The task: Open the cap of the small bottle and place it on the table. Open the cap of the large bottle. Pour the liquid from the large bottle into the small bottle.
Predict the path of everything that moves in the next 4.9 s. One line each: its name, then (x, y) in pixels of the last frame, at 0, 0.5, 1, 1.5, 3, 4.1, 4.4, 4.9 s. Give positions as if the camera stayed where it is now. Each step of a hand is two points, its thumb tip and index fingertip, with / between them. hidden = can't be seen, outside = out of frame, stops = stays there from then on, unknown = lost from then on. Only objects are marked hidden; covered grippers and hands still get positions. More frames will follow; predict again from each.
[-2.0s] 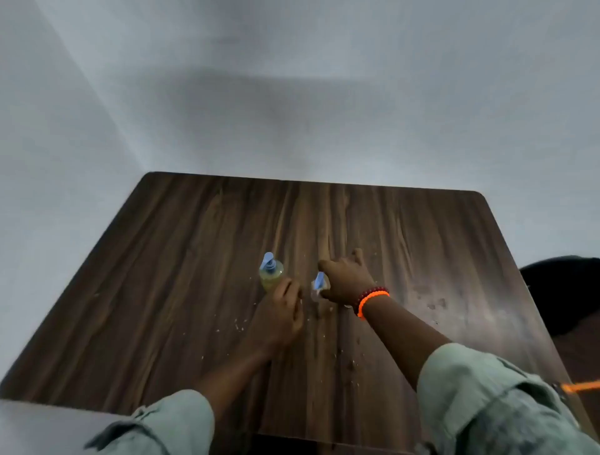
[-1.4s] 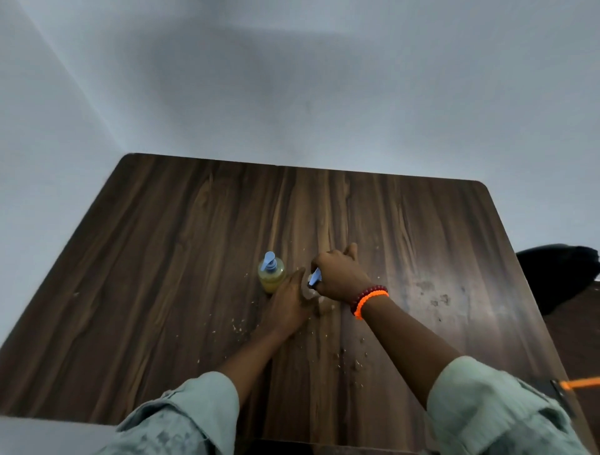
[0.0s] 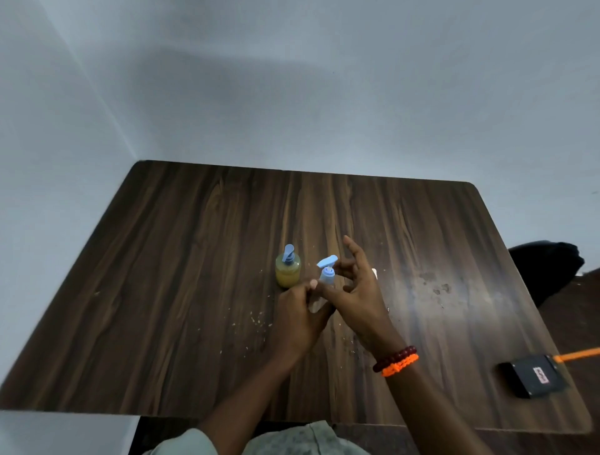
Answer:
small clear plastic bottle: (320, 297) (320, 297) (304, 310) (282, 314) (270, 320) (302, 333) stops
small blue pump cap with tube: (327, 271) (330, 269) (346, 257) (326, 287) (330, 291) stops
large pump bottle of yellow liquid: (288, 269) (288, 269) (288, 269) (288, 269) (316, 316) (316, 355) stops
left hand: (338, 296)/(331, 287) (340, 298)/(328, 297) (322, 313)/(313, 298) (298, 316)/(290, 306) (281, 327)/(276, 309) (300, 342)/(311, 313) (301, 338)/(314, 312) (303, 344)/(315, 318)
right hand: (317, 282)/(343, 239) (326, 280)/(342, 244) (342, 264)/(347, 255) (326, 291)/(329, 285) (301, 327)/(300, 310) (328, 344)/(317, 335) (328, 344)/(321, 339) (328, 344)/(322, 343)

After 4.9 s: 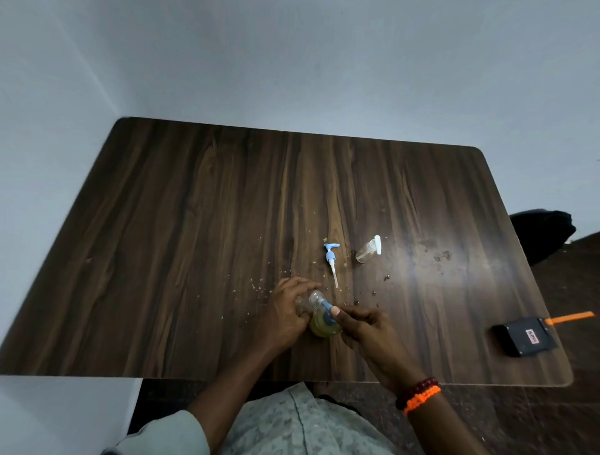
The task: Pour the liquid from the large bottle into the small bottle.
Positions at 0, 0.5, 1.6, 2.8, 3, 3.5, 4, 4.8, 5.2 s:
right hand: (333, 310)/(326, 309) (333, 311)/(327, 312) (333, 312)/(330, 314) (332, 312)/(340, 314) (332, 314)/(334, 318) stops

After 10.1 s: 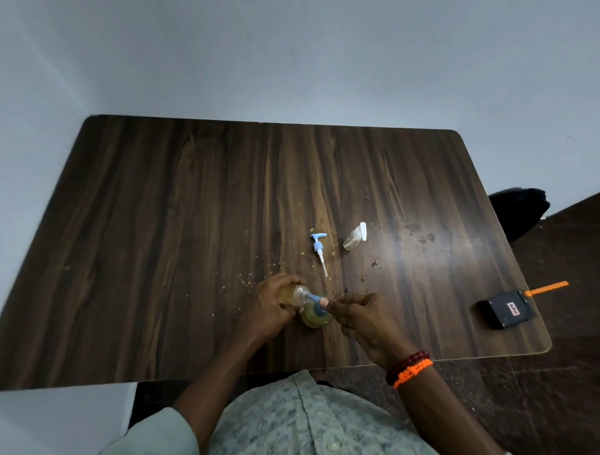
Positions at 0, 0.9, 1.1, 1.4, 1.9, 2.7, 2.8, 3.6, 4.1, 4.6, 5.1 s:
small clear plastic bottle: (292, 296) (295, 298) (296, 297) (296, 299) (296, 299) (294, 286) (297, 283) (316, 285) (317, 283) (320, 286) (322, 290)
large pump bottle of yellow liquid: (316, 313) (315, 313) (317, 313) (317, 314) (317, 315) (337, 315) (349, 320) (362, 320) (365, 323) (368, 327) (371, 330)
left hand: (302, 308)/(306, 285) (301, 310)/(308, 286) (303, 309)/(308, 285) (302, 311)/(308, 287) (305, 309)/(309, 286) (310, 298)/(305, 271) (313, 295)/(308, 268) (335, 297)/(328, 269) (341, 297)/(331, 268) (340, 300)/(334, 270) (343, 303)/(334, 274)
right hand: (322, 301)/(328, 314) (320, 301)/(333, 297) (322, 301)/(334, 296) (321, 301)/(336, 293) (322, 302)/(333, 289) (326, 315)/(325, 271) (332, 319)/(343, 259) (333, 315)/(345, 266) (334, 318)/(347, 263) (335, 322)/(347, 273) (337, 322)/(350, 276)

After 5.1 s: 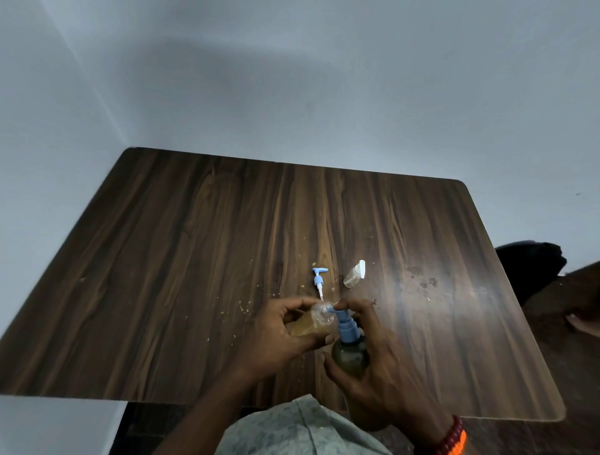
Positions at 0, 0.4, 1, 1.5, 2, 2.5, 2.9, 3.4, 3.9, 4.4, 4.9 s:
small clear plastic bottle: (312, 320) (310, 318) (310, 317) (309, 318) (308, 318) (308, 320) (308, 322) (309, 324) (308, 323) (309, 327) (310, 332)
right hand: (322, 353)/(337, 307) (323, 354)/(335, 308) (323, 352)/(340, 300) (322, 356)/(339, 300) (320, 359)/(337, 300) (321, 359)/(334, 306) (321, 361)/(334, 313) (321, 363)/(335, 312) (322, 362)/(336, 307) (323, 363)/(334, 320) (322, 364)/(335, 324)

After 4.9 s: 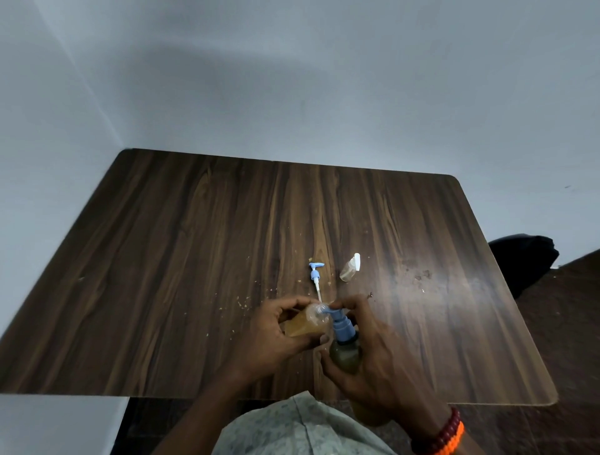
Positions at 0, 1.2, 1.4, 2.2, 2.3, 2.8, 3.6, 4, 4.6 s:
right hand: (318, 350)/(329, 311) (316, 354)/(329, 302) (317, 351)/(330, 309) (318, 346)/(331, 300) (318, 346)/(332, 306) (307, 360)/(327, 294) (317, 353)/(329, 307) (316, 353)/(330, 303) (316, 346)/(330, 305)

